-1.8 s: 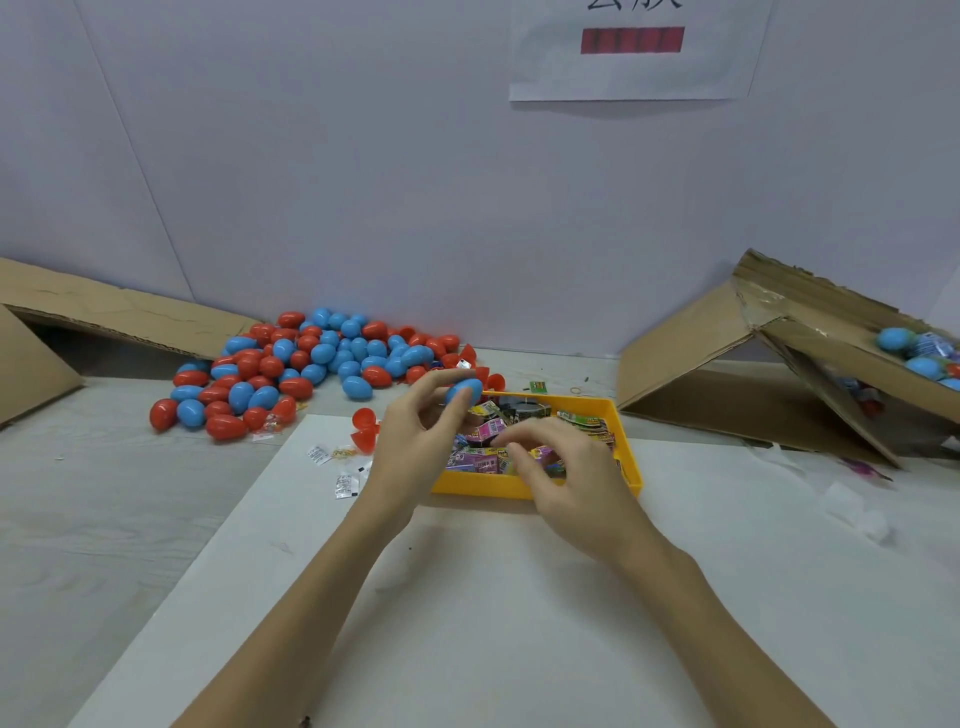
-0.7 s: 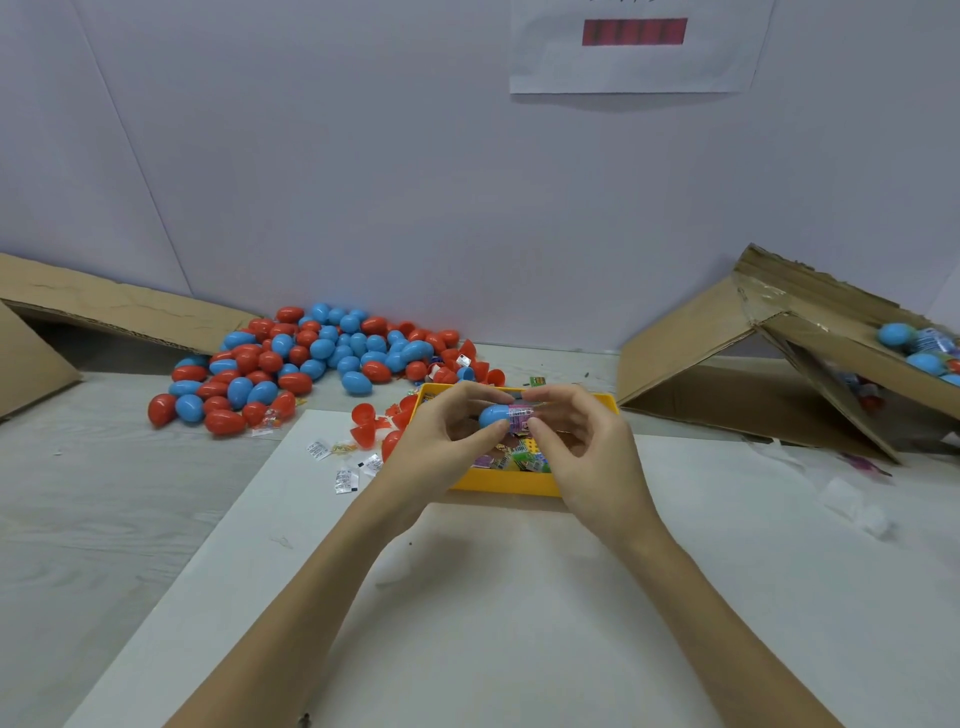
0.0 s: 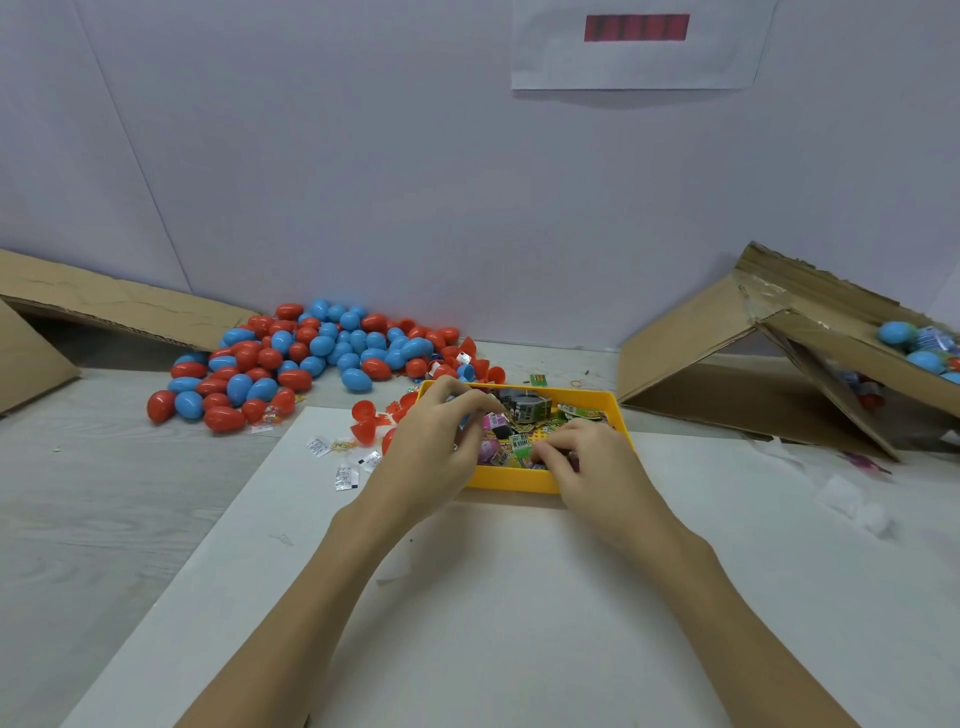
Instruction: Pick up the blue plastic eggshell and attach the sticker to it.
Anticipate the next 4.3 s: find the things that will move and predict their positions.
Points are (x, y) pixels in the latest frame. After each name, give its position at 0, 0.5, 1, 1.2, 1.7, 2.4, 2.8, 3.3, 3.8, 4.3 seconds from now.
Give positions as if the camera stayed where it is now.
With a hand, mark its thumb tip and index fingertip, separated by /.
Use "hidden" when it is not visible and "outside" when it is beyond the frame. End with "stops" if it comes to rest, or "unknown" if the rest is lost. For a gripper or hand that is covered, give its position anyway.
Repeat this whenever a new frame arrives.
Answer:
blue plastic egg: (490, 421) (484, 426) (477, 421) (478, 422) (520, 419) (518, 414) (517, 413) (511, 398) stops
green sticker sleeve: (525, 449) (535, 427) (530, 423) (519, 424) (546, 419) (531, 403) (532, 405) (529, 420) (522, 418) (524, 402)
left hand: (480, 411)/(503, 405) (528, 432)/(525, 415) (514, 419)/(514, 416) (514, 427)/(512, 421) (524, 431)/(522, 403) (518, 425)/(520, 393) (519, 424)/(522, 385) (520, 407)/(518, 370) (514, 395)/(527, 382) (525, 408)/(537, 379)
right hand: (535, 440)/(531, 462) (543, 419)/(546, 415) (560, 392)/(535, 407) (520, 429)/(523, 422) (554, 401)/(549, 418) (543, 408)/(540, 387) (538, 410)/(539, 393) (531, 410)/(512, 404) (523, 408)/(497, 414) (529, 404)/(511, 398)

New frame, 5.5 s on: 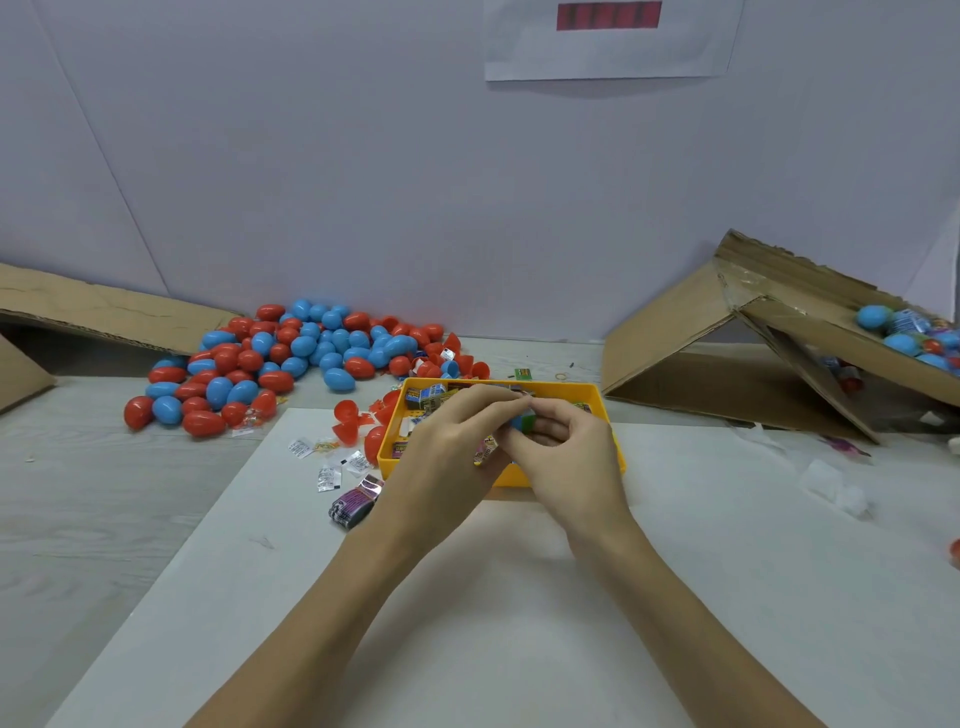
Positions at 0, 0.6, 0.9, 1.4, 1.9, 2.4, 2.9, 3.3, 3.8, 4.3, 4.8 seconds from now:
blue plastic egg: (521, 420) (523, 419) (513, 410) (502, 408) hidden hidden hidden hidden hidden hidden hidden
blue plastic egg: (339, 380) (339, 380) (339, 380) (339, 380) (339, 380) (394, 390) (457, 402) (514, 412) (526, 412) (513, 419) (460, 395)
green sticker sleeve: (528, 422) (529, 419) (520, 410) (505, 408) hidden hidden hidden hidden hidden hidden hidden
left hand: (510, 444)/(522, 393) (509, 438)/(517, 398) (496, 426)/(510, 380) (487, 403)/(498, 371) (420, 377)/(430, 375) (351, 383)/(353, 377) (364, 365)/(365, 370) (523, 441)/(523, 433) (531, 440)/(511, 406) (528, 438)/(528, 395) (468, 399)/(458, 379)
right hand: (496, 421)/(514, 394) (501, 417)/(515, 394) (508, 413)/(502, 393) (520, 415)/(508, 414) (673, 321)/(637, 320) (589, 389)/(564, 379) (587, 392)/(562, 384) (541, 406)/(527, 388) (547, 401)/(532, 406) (533, 400)/(520, 409) (502, 440)/(492, 448)

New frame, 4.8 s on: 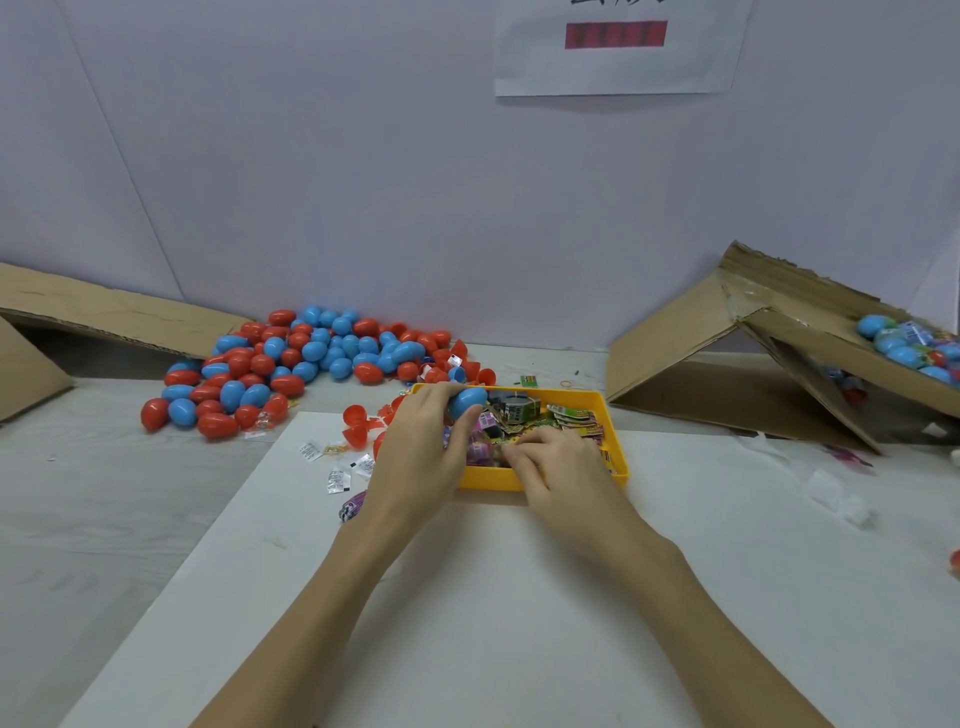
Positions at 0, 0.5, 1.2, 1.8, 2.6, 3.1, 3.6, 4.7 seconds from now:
blue plastic egg: (468, 401) (479, 403) (497, 407) (511, 407) (512, 414) (512, 411) stops
green sticker sleeve: hidden (518, 425) (531, 414) (558, 403) (531, 409) (528, 401) (533, 402) (524, 424)
left hand: (476, 405)/(465, 386) (493, 419)/(505, 401) (512, 436)/(520, 426) (520, 421)/(507, 377) (519, 425)/(503, 378) (522, 426)/(507, 392) (516, 426)/(507, 378) (508, 415)/(525, 381)
right hand: (508, 445)/(498, 453) (536, 427)/(524, 408) (533, 428)/(513, 429) (571, 392)/(570, 393) (546, 403)/(541, 401) (544, 407)/(541, 389) (536, 411)/(536, 393) (525, 406)/(498, 416)

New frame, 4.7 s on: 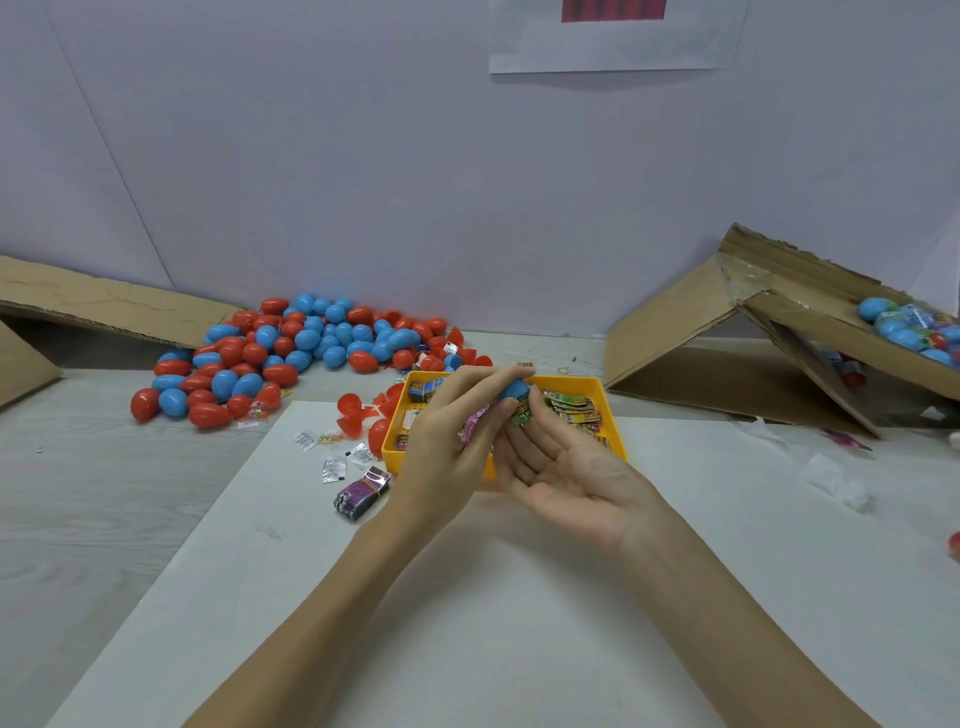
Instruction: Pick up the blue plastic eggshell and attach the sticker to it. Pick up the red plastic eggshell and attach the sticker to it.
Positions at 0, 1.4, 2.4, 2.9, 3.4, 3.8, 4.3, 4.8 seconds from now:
blue plastic egg: (513, 392) (489, 391) (507, 394) (511, 392) (511, 406) (788, 280) hidden hidden
green sticker sleeve: (521, 411) (504, 394) (516, 394) (517, 392) (515, 407) hidden hidden hidden
left hand: (504, 402)/(521, 367) (497, 390)/(501, 369) (504, 391)/(506, 366) (503, 389)/(502, 366) (486, 392)/(501, 381) (447, 380)/(458, 382) (390, 348)/(386, 348) (374, 369)/(372, 363)
right hand: (522, 392)/(494, 403) (502, 403)/(489, 399) (511, 411)/(520, 409) (522, 400)/(526, 379) (529, 405)/(525, 410) (680, 286)/(653, 278) (571, 381)/(549, 372) (571, 380)/(549, 371)

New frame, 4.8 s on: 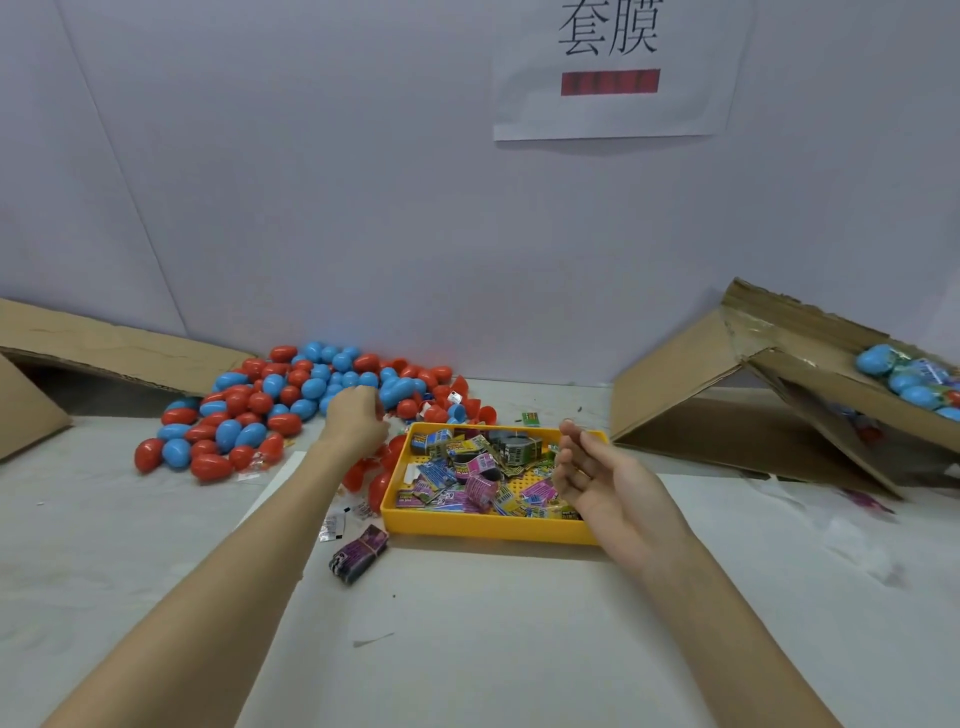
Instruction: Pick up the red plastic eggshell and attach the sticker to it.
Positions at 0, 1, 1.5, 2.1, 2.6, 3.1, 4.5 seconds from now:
red plastic egg: hidden (511, 473) (490, 447) (435, 431) (426, 441) (436, 440) (500, 462)
yellow sticker sleeve: hidden hidden hidden hidden hidden (507, 480) (536, 454)
left hand: (378, 418)/(376, 412) (520, 486)/(516, 441) (496, 450)/(494, 420) (447, 422)/(437, 408) (451, 471)/(456, 459) (468, 458)/(467, 448) (511, 467)/(505, 442)
right hand: (574, 435)/(552, 426) (539, 450)/(525, 448) (535, 447)/(523, 444) (526, 470)/(515, 475) (533, 476)/(520, 469) (513, 478)/(508, 472) (547, 445)/(538, 454)

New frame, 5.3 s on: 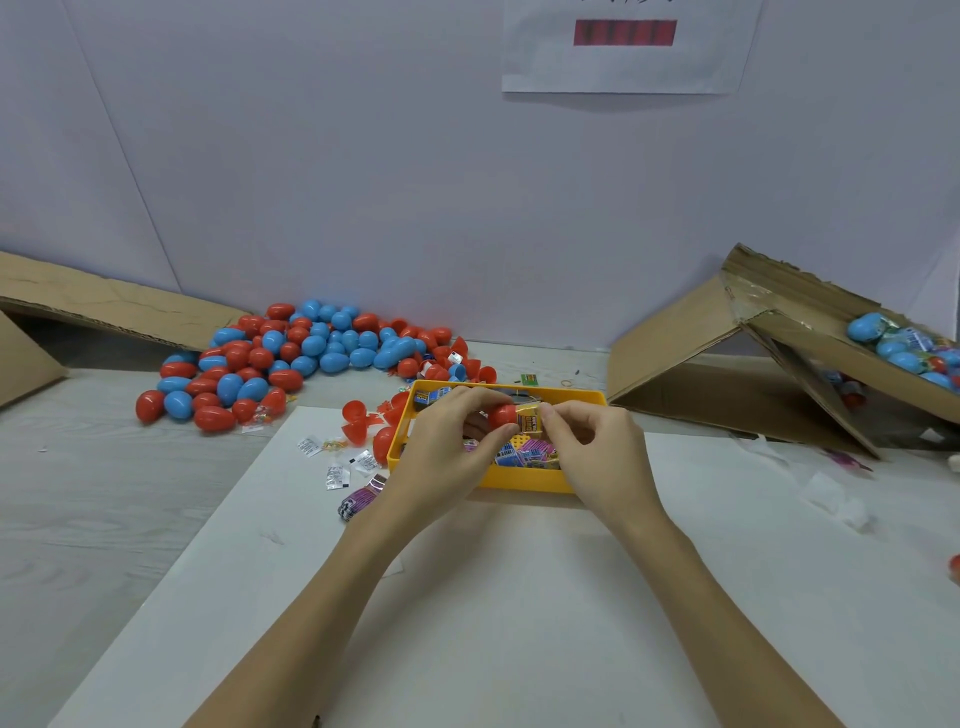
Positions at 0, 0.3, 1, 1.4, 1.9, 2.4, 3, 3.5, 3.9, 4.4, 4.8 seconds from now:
red plastic egg: (506, 416) (507, 413) (512, 397) (516, 394) (518, 391) (519, 413) (524, 402) (520, 407) (620, 325) (885, 338) (885, 338)
yellow sticker sleeve: (528, 417) (524, 412) (530, 394) (530, 418) (521, 410) (518, 414) (525, 400) (519, 407) (621, 328) hidden hidden
left hand: (515, 424)/(511, 394) (518, 426)/(501, 397) (526, 423)/(513, 370) (524, 413)/(517, 351) (509, 393)/(525, 369) (507, 392)/(525, 386) (518, 400)/(517, 382) (512, 406)/(517, 379) (474, 392)/(482, 388) (455, 401)/(457, 397) (408, 349)/(400, 338)
right hand: (545, 405)/(535, 416) (535, 402)/(529, 402) (532, 404)/(534, 391) (534, 398)/(517, 396) (524, 397)/(500, 402) (522, 397)/(496, 407) (526, 412)/(530, 385) (534, 401)/(527, 400) (633, 331)/(607, 328) (590, 386)/(568, 374) (586, 390)/(566, 381)

